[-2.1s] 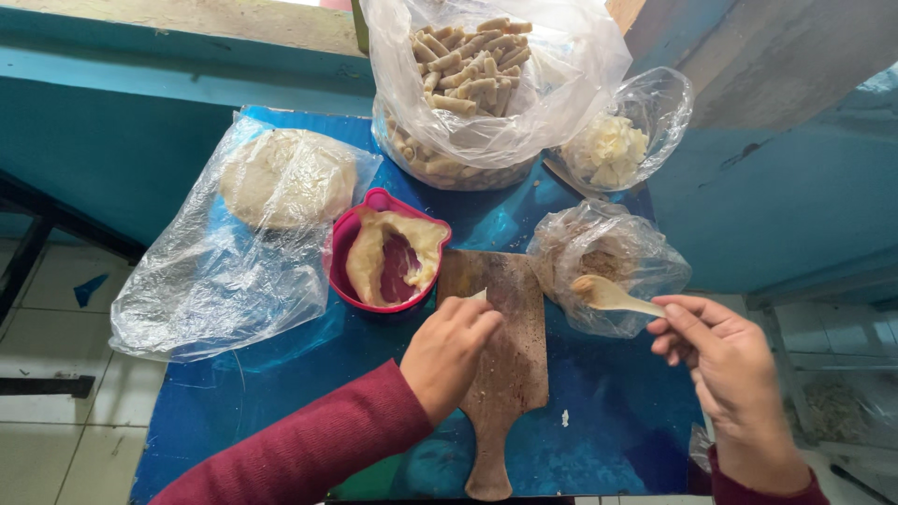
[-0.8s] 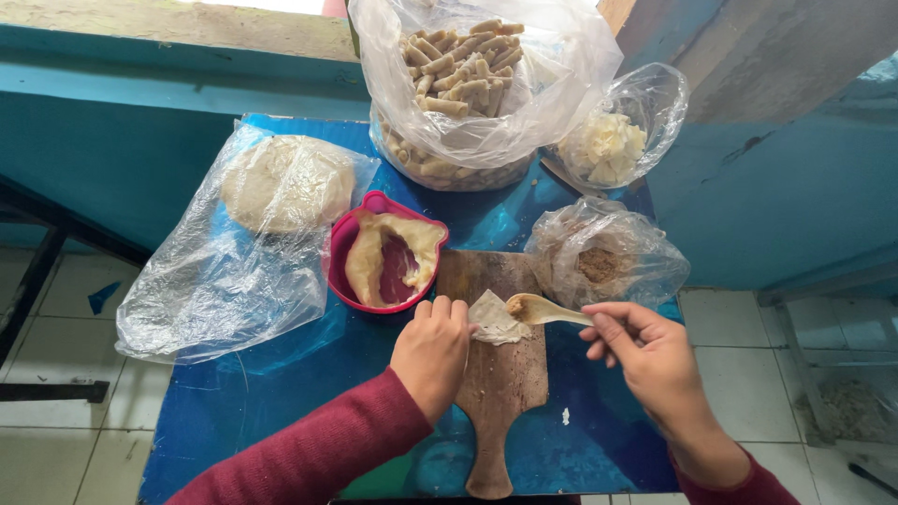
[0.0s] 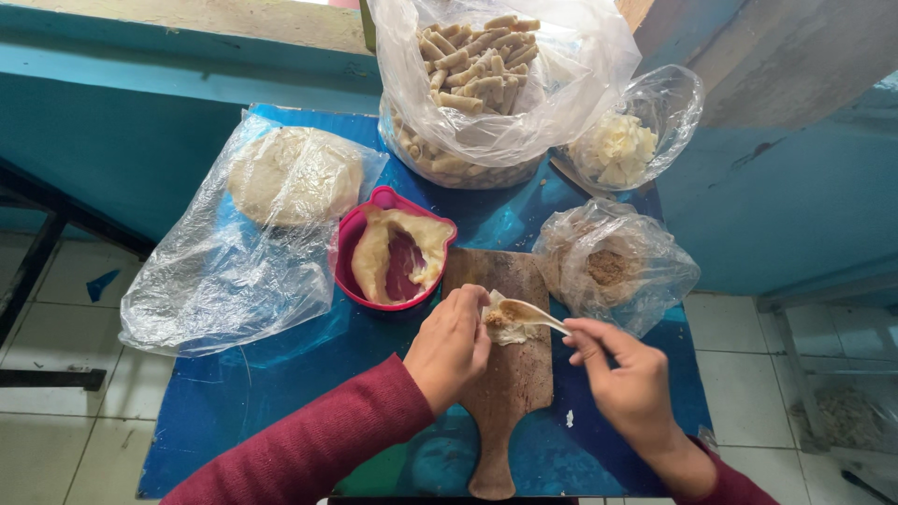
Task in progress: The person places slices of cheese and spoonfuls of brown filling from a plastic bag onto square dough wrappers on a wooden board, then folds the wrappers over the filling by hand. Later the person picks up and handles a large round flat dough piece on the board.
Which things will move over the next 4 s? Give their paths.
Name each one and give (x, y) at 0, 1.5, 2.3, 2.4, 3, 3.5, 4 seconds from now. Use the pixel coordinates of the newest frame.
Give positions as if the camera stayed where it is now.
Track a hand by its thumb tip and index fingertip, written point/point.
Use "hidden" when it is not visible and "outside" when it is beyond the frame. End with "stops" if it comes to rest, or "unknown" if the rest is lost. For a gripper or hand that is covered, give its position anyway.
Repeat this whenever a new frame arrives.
cream plastic spoon: (537, 316) (640, 282) stops
left hand: (482, 327)/(483, 299) (493, 338)/(509, 304) (487, 342)/(491, 322) (487, 343)/(491, 321) (475, 351)/(490, 338) (490, 355)/(487, 340) (493, 331)/(489, 318)
right hand: (580, 341)/(571, 322) (530, 323)/(529, 312) (523, 327)/(525, 317) (519, 332)/(525, 316) (512, 338)/(514, 324) (509, 332)/(512, 333) (507, 327)/(517, 324)

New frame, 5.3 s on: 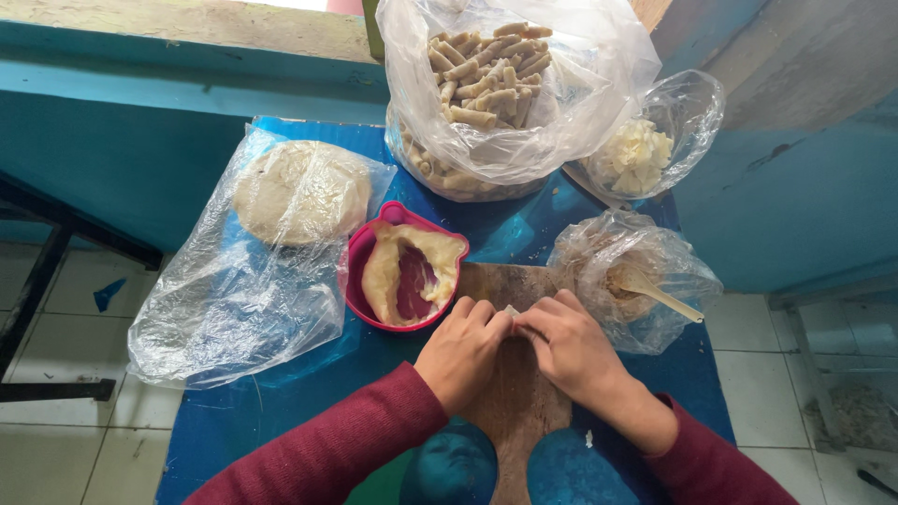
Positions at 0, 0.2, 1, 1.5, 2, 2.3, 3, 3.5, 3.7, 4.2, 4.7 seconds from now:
small square dough wrapper: (511, 316) (510, 318) (509, 316) (510, 316) (506, 316) (508, 312) (513, 292) (528, 339) (531, 305) (572, 257) hidden
left hand: (489, 342)/(502, 327) (489, 340)/(503, 322) (487, 338)/(499, 322) (496, 334)/(506, 322) (496, 329)/(503, 316) (489, 334)/(502, 312) (488, 326)/(510, 276) (501, 347)/(520, 330) (513, 318)/(516, 299) (557, 271)/(558, 247) (490, 60)/(521, 16)
right hand: (526, 331)/(519, 326) (519, 326)/(523, 320) (519, 323)/(518, 317) (523, 323)/(519, 318) (521, 321)/(519, 316) (520, 314)/(515, 307) (531, 299)/(519, 268) (574, 340)/(576, 295) (601, 361)/(610, 315) (611, 377)/(627, 344) (605, 379)/(621, 346)

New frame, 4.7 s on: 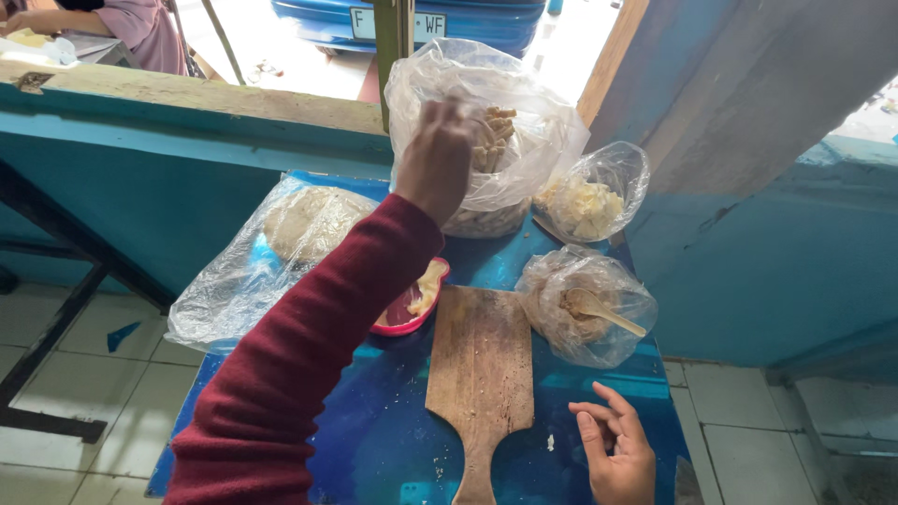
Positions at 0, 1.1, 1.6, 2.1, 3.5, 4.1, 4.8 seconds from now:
clear plastic bag of round wrappers: (278, 250) (278, 250) (278, 250) (278, 250) (298, 326) (329, 335) (320, 361)
left hand: (466, 132)/(488, 104) (515, 122)/(498, 126) outside outside (144, 357)/(144, 313) (275, 347)/(266, 325) (272, 383)/(256, 348)
right hand: (583, 416)/(598, 386) (577, 411)/(591, 383) (576, 413)/(590, 383) (442, 398)/(430, 366) (299, 361)/(273, 322) (347, 327)/(337, 290) (434, 378)/(414, 348)

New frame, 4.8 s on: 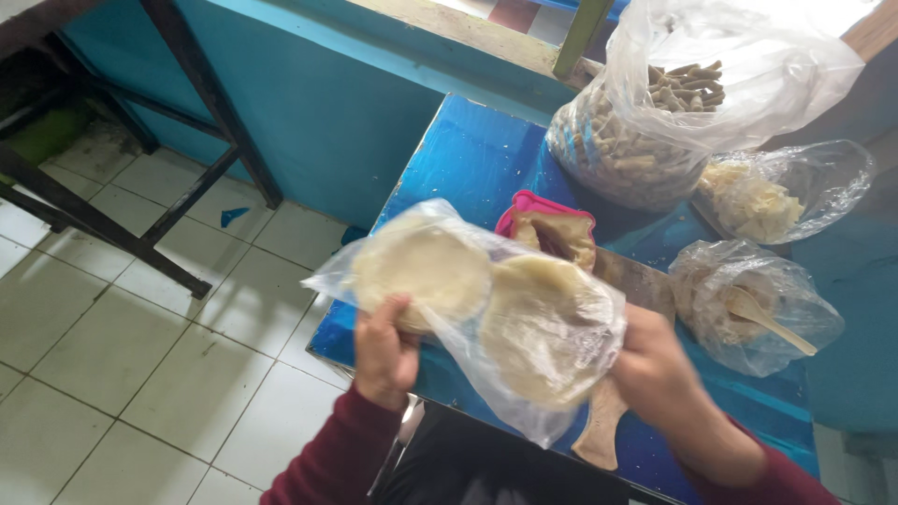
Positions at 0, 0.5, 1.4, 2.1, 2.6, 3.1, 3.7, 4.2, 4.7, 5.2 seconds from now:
clear plastic bag of round wrappers: (449, 288) (336, 51) (495, 154) stops
stack of round flat dough sheets: (544, 330) (713, 351) (653, 336) (637, 355) (608, 379) (623, 349) (614, 345) (591, 298) (614, 321) (570, 327)
left hand: (405, 294)/(392, 259) (373, 64)/(313, 20) (523, 186)/(481, 104) (613, 362)/(631, 311) (559, 297)/(563, 320) (613, 353)/(613, 313) (588, 331)/(611, 345) (555, 290)/(599, 297) (593, 311)/(602, 291) (574, 303)/(591, 304)
right hand: (580, 333)/(559, 300) (760, 356)/(746, 330) (691, 337)/(673, 315) (651, 332)/(640, 318) (609, 323)/(593, 337) (642, 342)/(628, 299) (627, 323)/(646, 300) (633, 326)/(643, 298) (659, 343)/(648, 292) (579, 392)/(587, 348)

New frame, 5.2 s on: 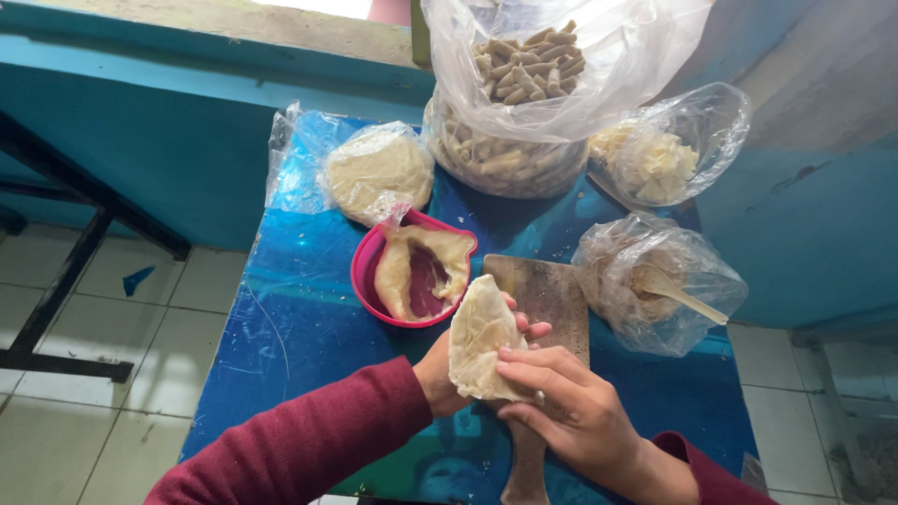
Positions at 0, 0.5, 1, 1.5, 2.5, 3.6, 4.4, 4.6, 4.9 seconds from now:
stack of round flat dough sheets: (485, 341) (480, 338) (495, 314) (517, 318) (521, 328) (503, 343) (443, 271) (443, 270) (480, 305)
single thin dough sheet: hidden hidden hidden hidden (524, 321) (591, 294) (524, 322) (519, 327) (556, 345)
left hand: (488, 311)/(507, 304) (482, 309)/(504, 300) (495, 319)/(503, 285) (505, 324)/(515, 287) (506, 352)/(505, 299) (496, 325)/(505, 304) (408, 257)/(424, 227) (408, 253)/(426, 222) (431, 267)/(470, 253)
right hand: (505, 415)/(502, 368) (507, 408)/(507, 382) (529, 365)/(529, 340) (574, 317)/(582, 293) (531, 331)/(528, 311) (614, 268)/(603, 258) (534, 360)/(540, 350) (552, 366)/(546, 356) (579, 332)/(595, 325)

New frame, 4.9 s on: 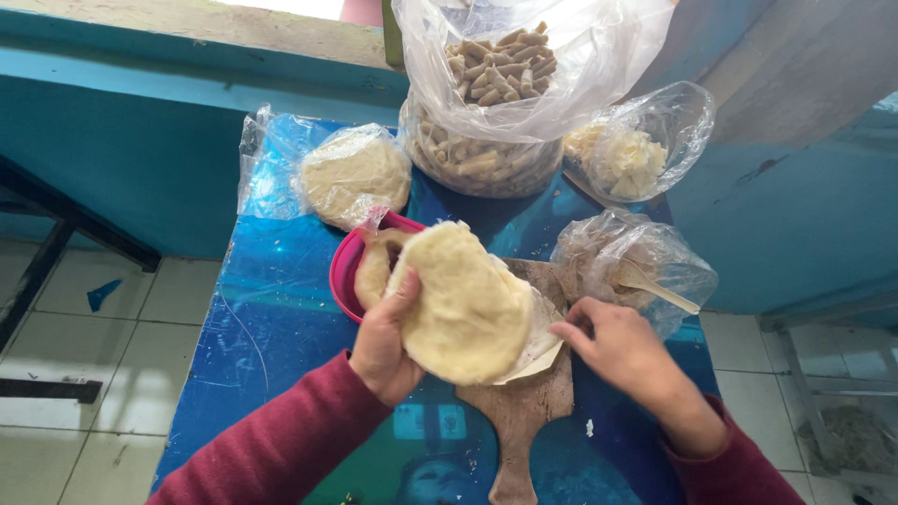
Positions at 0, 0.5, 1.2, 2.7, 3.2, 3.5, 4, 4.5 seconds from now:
stack of round flat dough sheets: (462, 304) (487, 314) (485, 313) (488, 278) stops
single thin dough sheet: (537, 341) (550, 340) (549, 334) (518, 337) (536, 329) (539, 328) (535, 335) (540, 344)
left hand: (411, 269)/(450, 253) (441, 287)/(467, 267) (446, 287)/(467, 267) (511, 342)/(519, 319) (521, 349)/(516, 327) (518, 356)/(521, 346) (515, 348)/(514, 335) (510, 338)/(506, 328)
right hand: (559, 327)/(575, 319) (552, 335)/(555, 324) (559, 345)/(560, 312) (540, 341)/(533, 329) (571, 324)/(559, 319) (569, 321)/(564, 317) (529, 356)/(530, 335) (528, 355)/(526, 338)

